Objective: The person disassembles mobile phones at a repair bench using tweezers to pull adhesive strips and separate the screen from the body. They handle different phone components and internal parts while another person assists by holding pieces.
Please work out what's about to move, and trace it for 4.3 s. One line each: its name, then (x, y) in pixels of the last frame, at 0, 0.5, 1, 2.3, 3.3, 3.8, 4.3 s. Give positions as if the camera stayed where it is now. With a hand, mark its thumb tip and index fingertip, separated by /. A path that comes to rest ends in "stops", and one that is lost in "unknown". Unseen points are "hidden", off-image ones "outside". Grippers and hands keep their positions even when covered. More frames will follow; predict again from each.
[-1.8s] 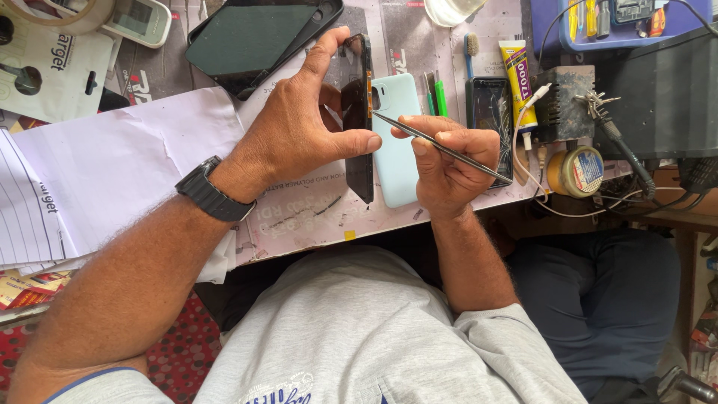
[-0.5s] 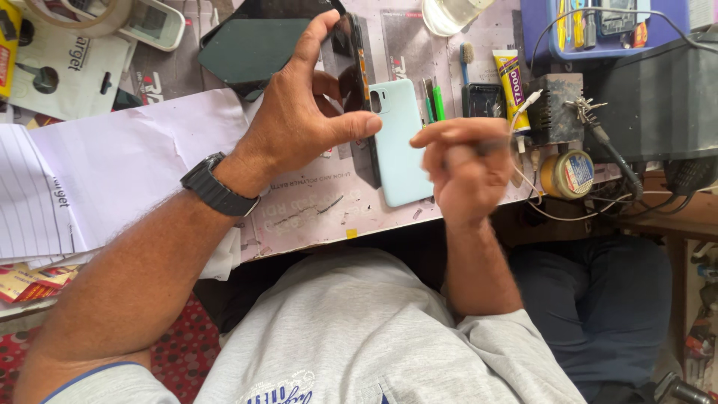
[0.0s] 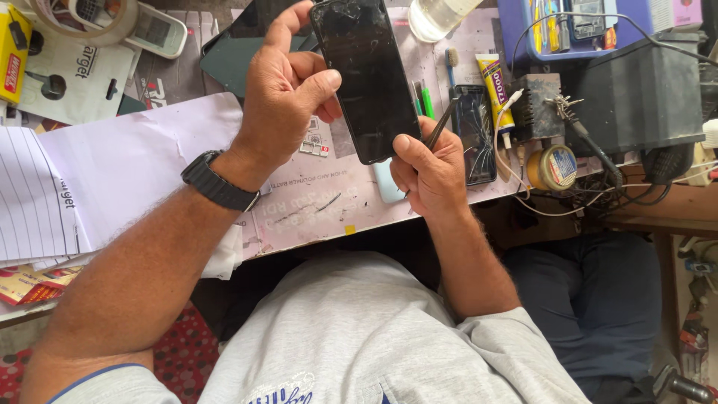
black smartphone with cracked screen: (366, 79) (334, 88) (327, 104) (321, 116) stops
metal tweezers: (435, 132) (400, 153) (480, 110) (425, 145) (410, 151) stops
left hand: (335, 71)/(320, 12) (326, 60)/(328, 41) (339, 75)/(338, 54) (329, 87)/(334, 74) (329, 92)/(337, 78) (330, 93)/(338, 78) (333, 91)/(344, 75)
right hand: (402, 141)/(395, 135) (360, 166)/(357, 149) (506, 95)/(445, 100) (382, 144)/(403, 126) (383, 149)/(402, 137) stops

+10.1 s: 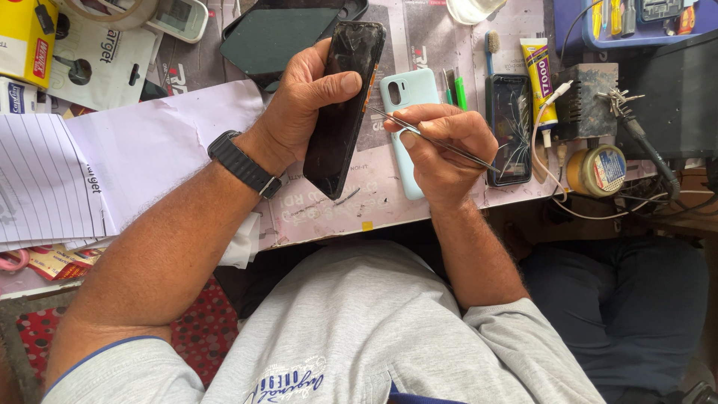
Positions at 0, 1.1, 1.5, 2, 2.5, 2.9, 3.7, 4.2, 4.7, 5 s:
metal tweezers: (434, 139) (482, 114) (456, 135) (454, 129) (452, 129) (451, 126) (449, 129) stops
left hand: (356, 78)/(366, 62) (343, 76)/(364, 48) (365, 82)/(369, 52) (363, 81)/(378, 49) (364, 79)/(377, 53) stops
right hand: (406, 130)/(424, 125) (462, 108)/(469, 95) (415, 131)/(437, 114) (401, 125)/(425, 115) (399, 120)/(424, 115) (398, 120)/(421, 114) stops

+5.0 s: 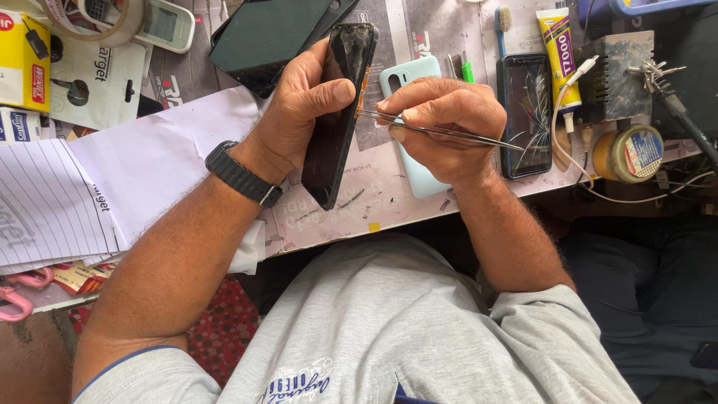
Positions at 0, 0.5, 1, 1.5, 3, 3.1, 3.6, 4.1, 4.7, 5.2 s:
metal tweezers: (442, 130) (442, 131) (443, 132) (442, 132) (442, 126) (441, 125) (444, 126) (461, 124) (433, 138) (438, 133)
left hand: (346, 87)/(366, 56) (346, 87)/(367, 54) (346, 87)/(367, 54) (344, 88)/(367, 56) (289, 33)/(361, 56) (290, 34)/(363, 58) (300, 41)/(359, 62) (341, 78)/(360, 53) stops
right hand: (388, 126)/(409, 119) (387, 126)/(409, 119) (390, 128)/(409, 119) (390, 128)/(408, 120) (395, 120)/(410, 111) (396, 118)/(411, 111) (397, 117)/(411, 111) (425, 114)/(438, 103) (387, 137)/(399, 123) (394, 129)/(407, 116)

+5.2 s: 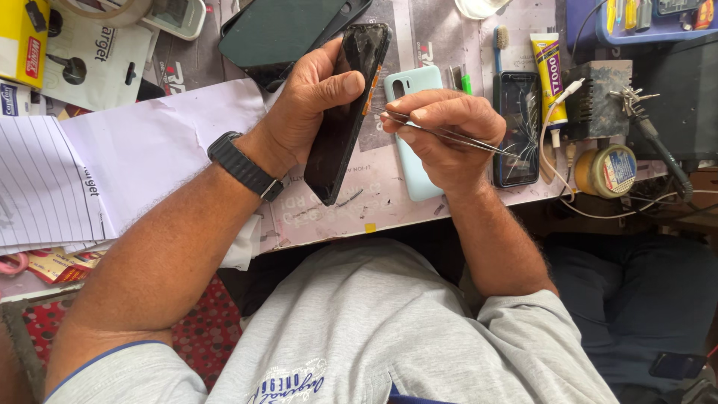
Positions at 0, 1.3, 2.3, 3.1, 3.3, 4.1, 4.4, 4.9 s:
black smartphone with cracked screen: (347, 112) (352, 65) (360, 39) (359, 40) (360, 40) (359, 48) stops
metal tweezers: (447, 135) (435, 96) (420, 92) (418, 93) (418, 96) stops
left hand: (357, 75)/(377, 56) (327, 35)/(339, 10) (311, 15)/(361, 28) (312, 17)/(339, 47) (310, 23)/(336, 22) (311, 26)/(338, 30) (312, 27)/(340, 43) (312, 22)/(325, 58)
right hand: (403, 129)/(418, 116) (381, 119)/(380, 103) (373, 118)/(366, 93) (375, 114)/(368, 95) (374, 116)/(367, 100) stops

